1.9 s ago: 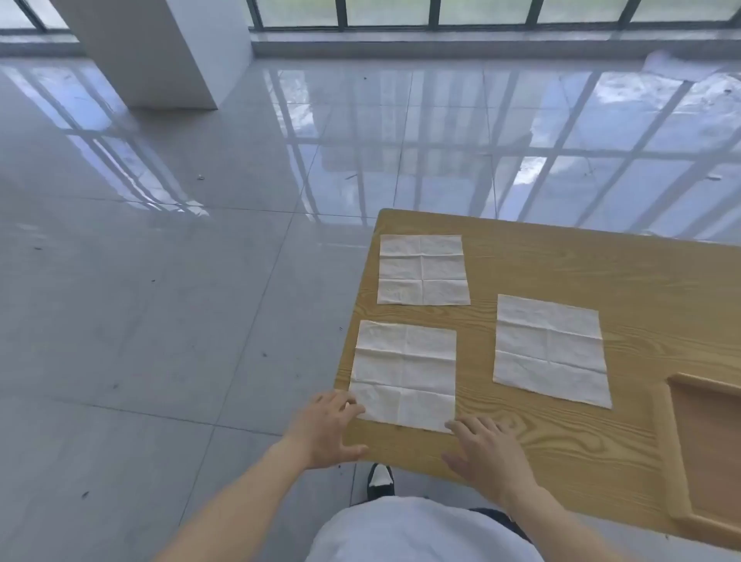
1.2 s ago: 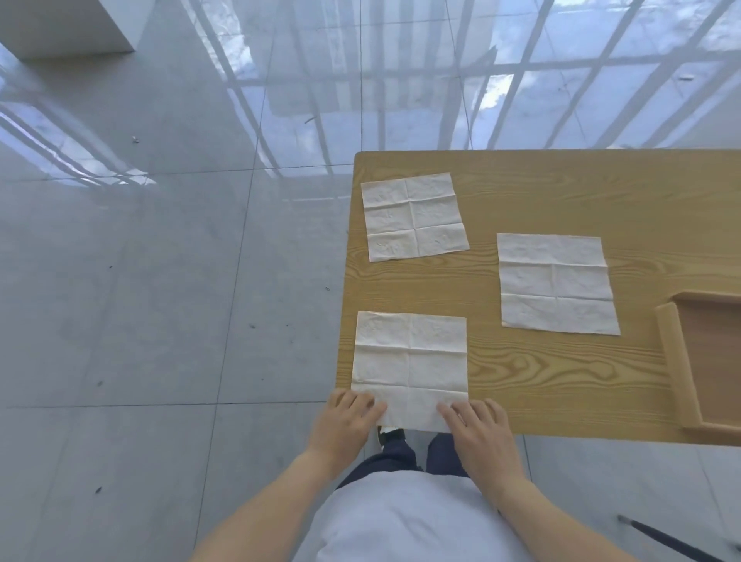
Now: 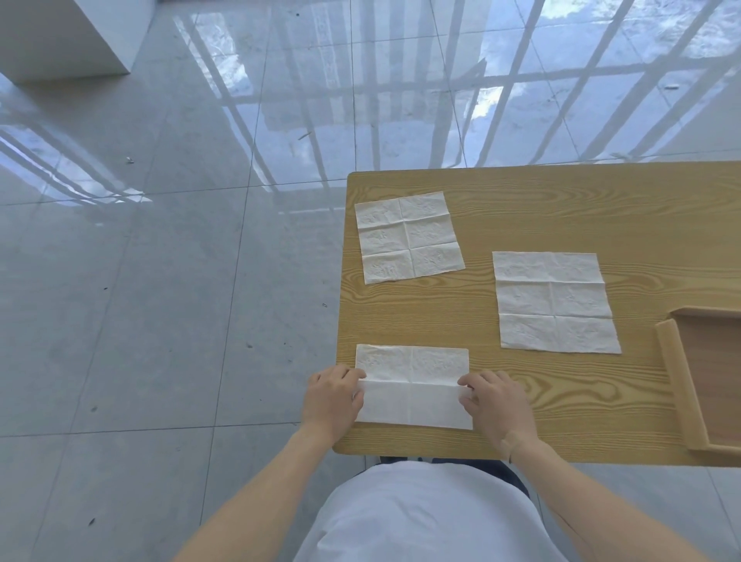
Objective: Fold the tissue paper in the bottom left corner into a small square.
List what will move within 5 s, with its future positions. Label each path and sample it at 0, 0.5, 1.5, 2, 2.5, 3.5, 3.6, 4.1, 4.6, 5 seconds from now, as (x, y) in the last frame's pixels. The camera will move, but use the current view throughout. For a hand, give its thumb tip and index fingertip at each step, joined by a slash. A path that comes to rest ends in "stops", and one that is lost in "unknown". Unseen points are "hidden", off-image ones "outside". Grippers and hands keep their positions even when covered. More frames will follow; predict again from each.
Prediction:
white tissue paper: (412, 386) (413, 388) (417, 366) (416, 364) (417, 368) (412, 365) (411, 365) (441, 362) (452, 364) (430, 351)
left hand: (358, 389)/(361, 377) (372, 383)/(372, 374) (367, 344)/(370, 344) (424, 389)/(413, 349) (376, 387)/(363, 350) (368, 364)/(367, 358) (368, 355)/(366, 346) (435, 355)/(435, 337) (457, 354)/(448, 339) (412, 407)/(415, 379)
right hand: (465, 395)/(462, 382) (456, 394)/(451, 378) (467, 354)/(462, 344) (423, 394)/(428, 355) (455, 400)/(473, 361) (467, 426)/(506, 367) (466, 428)/(506, 367) (466, 427)/(506, 367) (466, 428)/(508, 367) (454, 449)/(459, 383)

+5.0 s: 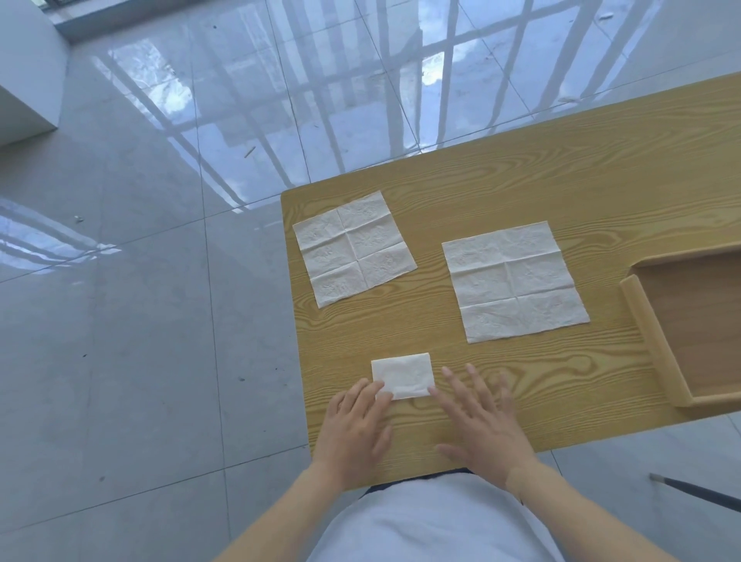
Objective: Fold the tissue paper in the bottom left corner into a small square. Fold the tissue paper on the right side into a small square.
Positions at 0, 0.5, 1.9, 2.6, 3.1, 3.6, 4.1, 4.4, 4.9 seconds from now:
white tissue paper: (512, 280) (512, 280) (512, 280) (520, 291) (534, 313) (527, 311) (524, 313) stops
left hand: (389, 431)/(387, 398) (381, 421)/(378, 384) (485, 343)/(479, 326) (494, 339)/(491, 341) (505, 357)/(503, 359) (492, 327)/(491, 331) (465, 319)/(464, 323) (488, 322)/(479, 308) (482, 320)/(481, 319)
right hand: (440, 463)/(434, 392) (421, 427)/(415, 374) (582, 328)/(567, 310) (581, 357)/(573, 325) (599, 352)/(601, 351) (571, 307)/(566, 312) (571, 303)/(564, 291) (576, 315)/(565, 296) (571, 313)/(574, 309)

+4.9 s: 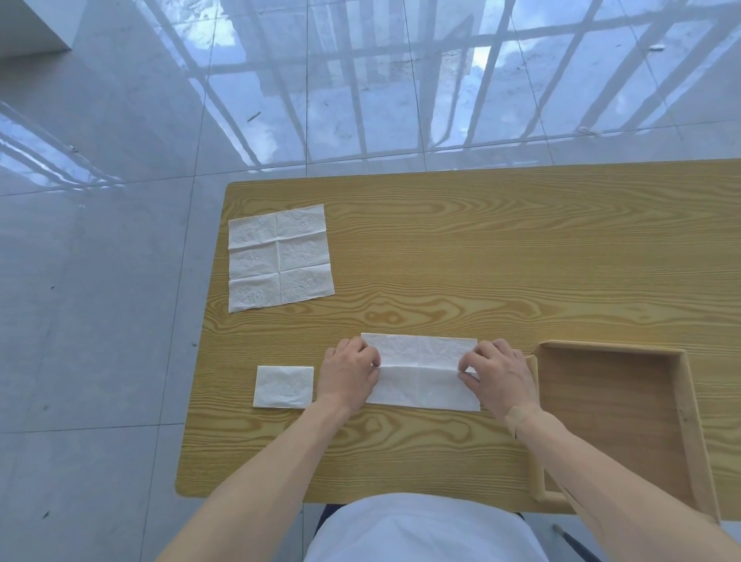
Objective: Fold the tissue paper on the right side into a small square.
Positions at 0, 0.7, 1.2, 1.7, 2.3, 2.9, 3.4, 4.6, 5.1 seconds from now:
white tissue paper: (420, 371) (410, 367) (408, 366) (409, 366) (398, 364) (413, 366) (430, 362) (425, 370) (427, 389)
left hand: (376, 365)/(376, 363) (356, 347)/(359, 346) (355, 356)/(358, 338) (362, 353)/(368, 353) (341, 373)/(353, 365) (384, 378)/(380, 368) (455, 402)/(456, 378) (405, 363)/(402, 347) (397, 391)/(402, 387)
right hand: (465, 378)/(467, 376) (460, 356)/(456, 353) (457, 367)/(458, 341) (440, 364)/(436, 349) (448, 407)/(448, 376) (435, 441)/(472, 360) (436, 441)/(470, 361) (442, 376)/(446, 353) (448, 403)/(449, 396)

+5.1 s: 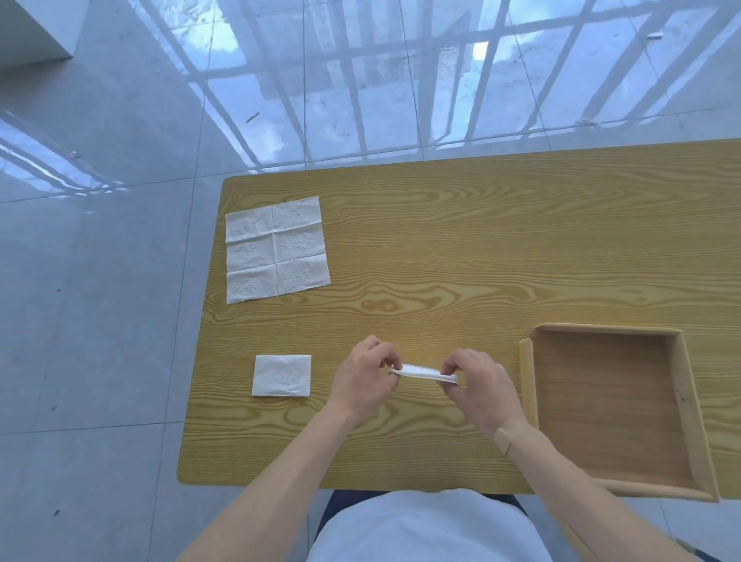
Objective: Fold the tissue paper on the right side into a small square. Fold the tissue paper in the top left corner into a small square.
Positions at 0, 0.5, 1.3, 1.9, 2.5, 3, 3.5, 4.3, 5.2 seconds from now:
white tissue paper: (423, 373) (410, 388) (293, 391) (279, 377) (279, 377) (283, 377) (280, 377) (271, 377) (296, 362)
left hand: (393, 376)/(398, 371) (386, 393)/(389, 386) (265, 388)/(264, 386) (253, 373)/(251, 374) (256, 371)/(251, 373) (261, 370)/(259, 347) (257, 368)/(259, 356) (249, 378)/(247, 370) (270, 364)/(271, 360)
right hand: (443, 387)/(445, 379) (440, 396)/(440, 391) (317, 391)/(319, 391) (302, 373)/(304, 374) (303, 372)/(305, 375) (300, 383)/(307, 355) (298, 374)/(298, 355) (289, 391)/(287, 379) (314, 369)/(317, 359)

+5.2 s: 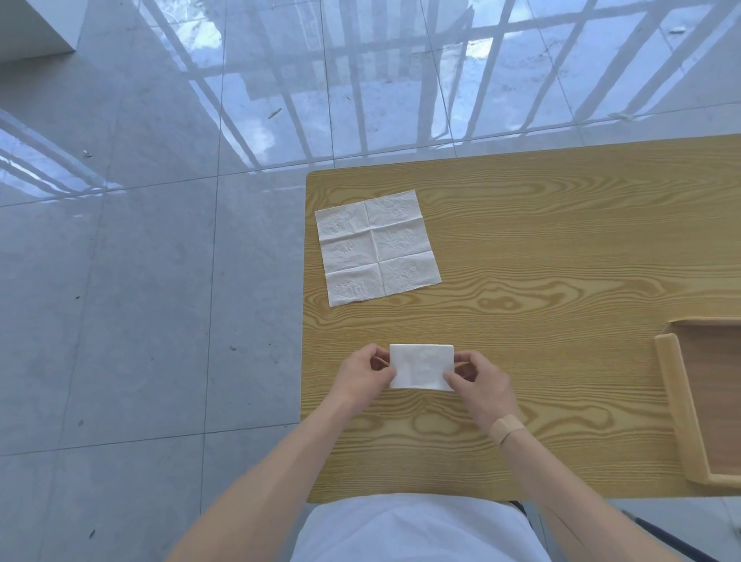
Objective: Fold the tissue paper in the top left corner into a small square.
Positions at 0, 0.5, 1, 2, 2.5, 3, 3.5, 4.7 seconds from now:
white tissue paper: (375, 246) (375, 246) (375, 246) (376, 247) (378, 252) (382, 267) stops
left hand: (394, 369)/(395, 364) (390, 359)/(383, 349) (342, 306)/(337, 292) (329, 239)/(326, 237) (324, 240)/(323, 240) (333, 294)/(332, 294) (349, 289)/(342, 276) (350, 281)/(336, 256)
right hand: (446, 373)/(448, 363) (450, 359)/(459, 343) (432, 295)/(426, 273) (416, 224)/(414, 220) (423, 224)/(425, 225) (434, 273)/(434, 273) (417, 276)/(414, 258) (469, 299)/(482, 268)

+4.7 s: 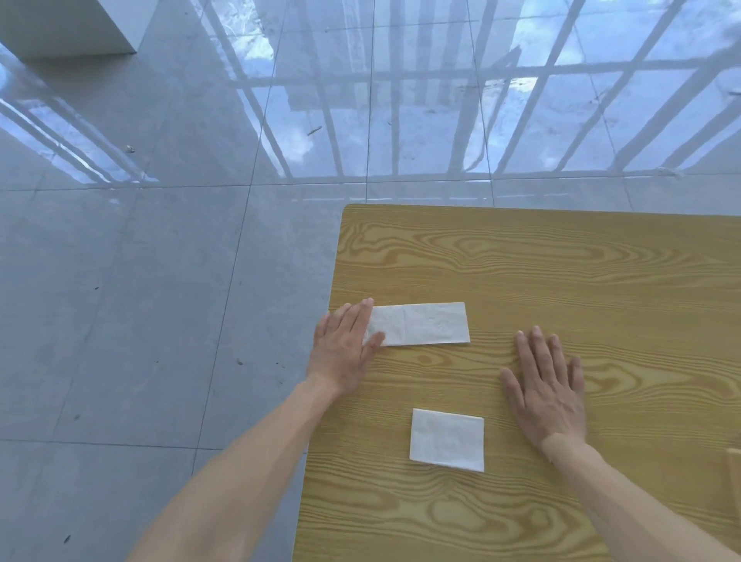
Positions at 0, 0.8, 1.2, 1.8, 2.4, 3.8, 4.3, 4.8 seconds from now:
white tissue paper: (415, 324) (405, 321) (437, 317) (433, 319) (437, 327) (449, 442) stops
left hand: (378, 331)/(365, 299) (363, 317)/(368, 305) (430, 304)/(428, 279) (419, 312)/(411, 290) (408, 319)/(417, 306) (420, 427)/(418, 413) stops
right hand: (509, 370)/(526, 335) (521, 407)/(539, 367) (523, 406)/(541, 366) (524, 405)/(541, 366) (446, 348)/(479, 288) (476, 442)/(481, 440) stops

